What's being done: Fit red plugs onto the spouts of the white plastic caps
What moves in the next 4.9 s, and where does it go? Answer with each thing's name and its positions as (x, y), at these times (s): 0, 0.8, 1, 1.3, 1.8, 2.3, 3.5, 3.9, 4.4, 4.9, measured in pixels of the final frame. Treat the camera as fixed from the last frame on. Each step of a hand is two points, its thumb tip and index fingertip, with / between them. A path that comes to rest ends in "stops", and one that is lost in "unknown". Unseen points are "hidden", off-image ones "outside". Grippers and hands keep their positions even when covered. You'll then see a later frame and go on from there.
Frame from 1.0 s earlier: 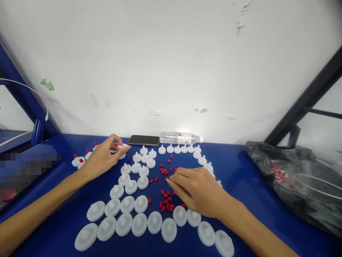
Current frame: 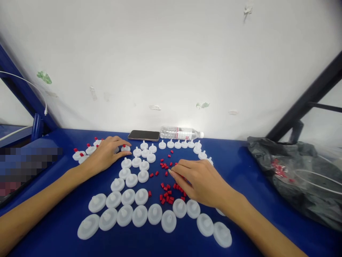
white plastic spout cap: (137, 152) (137, 152) (133, 154) (128, 146) (113, 148) (130, 144) (150, 173) (152, 182) (152, 178) (123, 145)
small red plug: hidden hidden hidden hidden hidden (175, 158) (162, 174) (165, 180) (164, 178) (128, 139)
left hand: (133, 151)/(131, 147) (136, 152)/(138, 149) (134, 151)/(134, 151) (130, 141)/(126, 142) (124, 129)/(123, 135) (141, 149)/(137, 135) (154, 186)/(162, 163) (155, 191)/(168, 169) (155, 186)/(166, 172) (131, 143)/(130, 141)
right hand: (172, 171)/(179, 181) (181, 162)/(177, 161) (180, 165)/(176, 167) (180, 166)/(176, 169) (179, 169)/(176, 172) (179, 162)/(174, 161) (161, 176)/(160, 176) (173, 175)/(164, 183) (169, 176)/(165, 183) (173, 170)/(168, 170)

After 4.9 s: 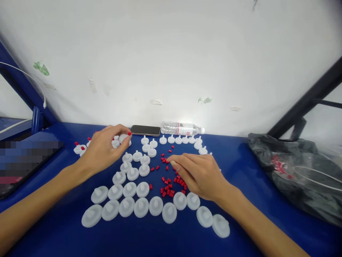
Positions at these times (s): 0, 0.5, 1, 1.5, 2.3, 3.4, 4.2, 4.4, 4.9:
white plastic spout cap: (124, 139) (129, 144) (130, 146) stops
white plastic spout cap: (127, 158) (127, 158) (127, 158) (128, 157) (118, 147) (133, 143) (136, 145) (138, 147) (148, 161)
small red plug: (129, 133) (129, 139) (129, 141) stops
small red plug: hidden hidden hidden hidden hidden hidden (177, 159) (175, 159) (167, 163)
left hand: (132, 137)/(131, 135) (133, 140)/(130, 140) (132, 143)/(130, 144) (131, 149)/(127, 152) (134, 133)/(116, 144) (144, 148)/(141, 135) (145, 151)/(143, 139) (146, 153)/(145, 142) (151, 169)/(159, 153)
right hand: (175, 164)/(169, 164) (174, 166)/(168, 165) (177, 160)/(172, 160) (179, 156)/(175, 158) (181, 153)/(179, 157) (178, 164)/(177, 166) (188, 162)/(180, 165) (182, 158)/(175, 160) (167, 165)/(168, 164)

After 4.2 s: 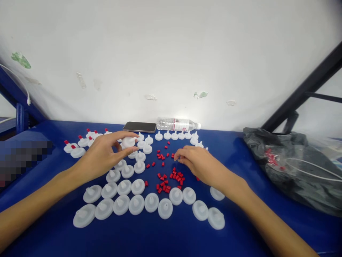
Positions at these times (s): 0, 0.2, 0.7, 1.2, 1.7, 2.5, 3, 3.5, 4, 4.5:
white plastic spout cap: (128, 142) (131, 144) (142, 158) (143, 165) (144, 166) (145, 172) (144, 166) (110, 131) (122, 140) (118, 139)
small red plug: (173, 155) (171, 155) (162, 159) (159, 163) (158, 165) (159, 170) (134, 144) (116, 126) (125, 136) (120, 134)
left hand: (139, 148)/(138, 136) (140, 150)/(139, 139) (146, 166)/(153, 149) (147, 170)/(156, 155) (145, 167)/(153, 154) (145, 173)/(159, 159) (145, 169)/(159, 160) (120, 127)/(118, 129) (130, 139)/(126, 138) (123, 137)/(121, 137)
right hand: (184, 158)/(176, 161) (178, 154)/(170, 156) (161, 162)/(163, 160) (157, 168)/(159, 165) (155, 168)/(156, 167) (161, 168)/(159, 181) (153, 172)/(163, 188) (169, 151)/(171, 169) (164, 160)/(176, 177) (162, 164)/(176, 180)

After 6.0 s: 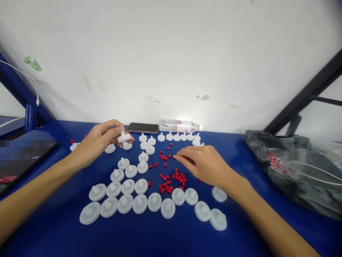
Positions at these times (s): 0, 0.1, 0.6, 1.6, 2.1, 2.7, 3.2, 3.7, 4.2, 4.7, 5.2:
white plastic spout cap: (124, 137) (122, 136) (118, 132) (141, 148) (149, 164) (148, 170) (150, 175) (150, 178) (129, 142) (126, 136) (122, 137)
small red plug: hidden hidden (174, 169) (167, 166) (161, 164) (162, 169) (163, 173) (162, 175) (139, 140) (122, 134) (121, 135)
left hand: (127, 129)/(125, 135) (126, 128)/(124, 133) (121, 120)/(126, 136) (147, 155)/(145, 140) (153, 174)/(155, 159) (150, 176)/(156, 164) (153, 180)/(157, 167) (152, 182)/(158, 169) (138, 146)/(140, 141) (129, 135)/(129, 134) (127, 138)/(123, 140)
right hand: (177, 157)/(178, 162) (178, 161)/(176, 163) (179, 167)/(174, 171) (173, 156)/(169, 159) (161, 167)/(162, 167) (163, 169)/(160, 175) (174, 172)/(163, 182) (172, 173)/(166, 189) (171, 159)/(171, 167) (172, 159)/(178, 170) (169, 164)/(178, 176)

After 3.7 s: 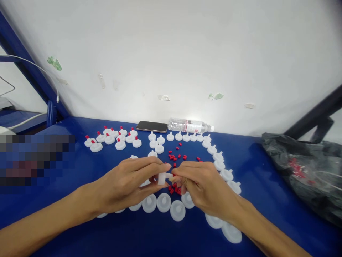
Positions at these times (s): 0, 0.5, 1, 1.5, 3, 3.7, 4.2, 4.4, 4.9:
white plastic spout cap: (162, 178) (142, 140) (137, 134) (134, 135) (138, 136) stops
white plastic spout cap: (153, 154) (153, 154) (153, 154) (153, 154) (153, 154) (155, 156) (148, 148) (138, 144) (137, 140)
small red plug: (173, 176) (151, 138) (133, 132) (132, 133) hidden hidden hidden hidden hidden
small red plug: hidden hidden hidden hidden hidden hidden (198, 158) (198, 159) (192, 156)
left hand: (163, 182)/(171, 169) (150, 145)/(151, 140) (140, 133)/(139, 132) (137, 136)/(134, 137) (141, 140)/(142, 139) (152, 156)/(155, 151) (149, 139)/(147, 141) (144, 133)/(144, 137) (141, 134)/(143, 134)
right hand: (184, 175)/(177, 190) (184, 160)/(182, 168) (184, 159)/(190, 172) (180, 165)/(189, 177) (190, 152)/(190, 160) (197, 154)/(195, 155) (202, 159)/(202, 161) (202, 158)/(201, 162) (189, 154)/(184, 151)

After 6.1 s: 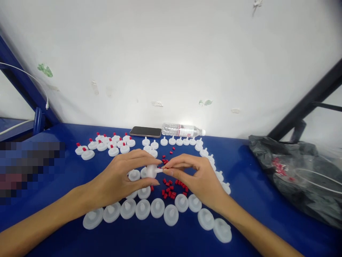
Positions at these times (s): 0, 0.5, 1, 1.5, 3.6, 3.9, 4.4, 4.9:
white plastic spout cap: (152, 171) (150, 169) (153, 177) (152, 178) (100, 142) hidden hidden hidden
white plastic spout cap: (129, 168) (129, 168) (129, 168) (129, 168) (129, 168) (129, 168) (131, 164) (135, 156)
small red plug: (164, 169) (165, 169) (166, 177) (165, 180) hidden hidden hidden hidden
left hand: (156, 182)/(163, 163) (156, 179)/(167, 158) (154, 185)/(169, 165) (158, 189)/(170, 165) (107, 142)/(103, 145) (129, 141)/(128, 143) (137, 158)/(130, 164) (139, 154)/(133, 155)
right hand: (165, 171)/(164, 171) (166, 171)/(163, 172) (175, 170)/(163, 179) (170, 172)/(167, 182) (173, 168)/(175, 175) (177, 160)/(175, 163) (177, 161)/(174, 163) (197, 144)/(187, 133)

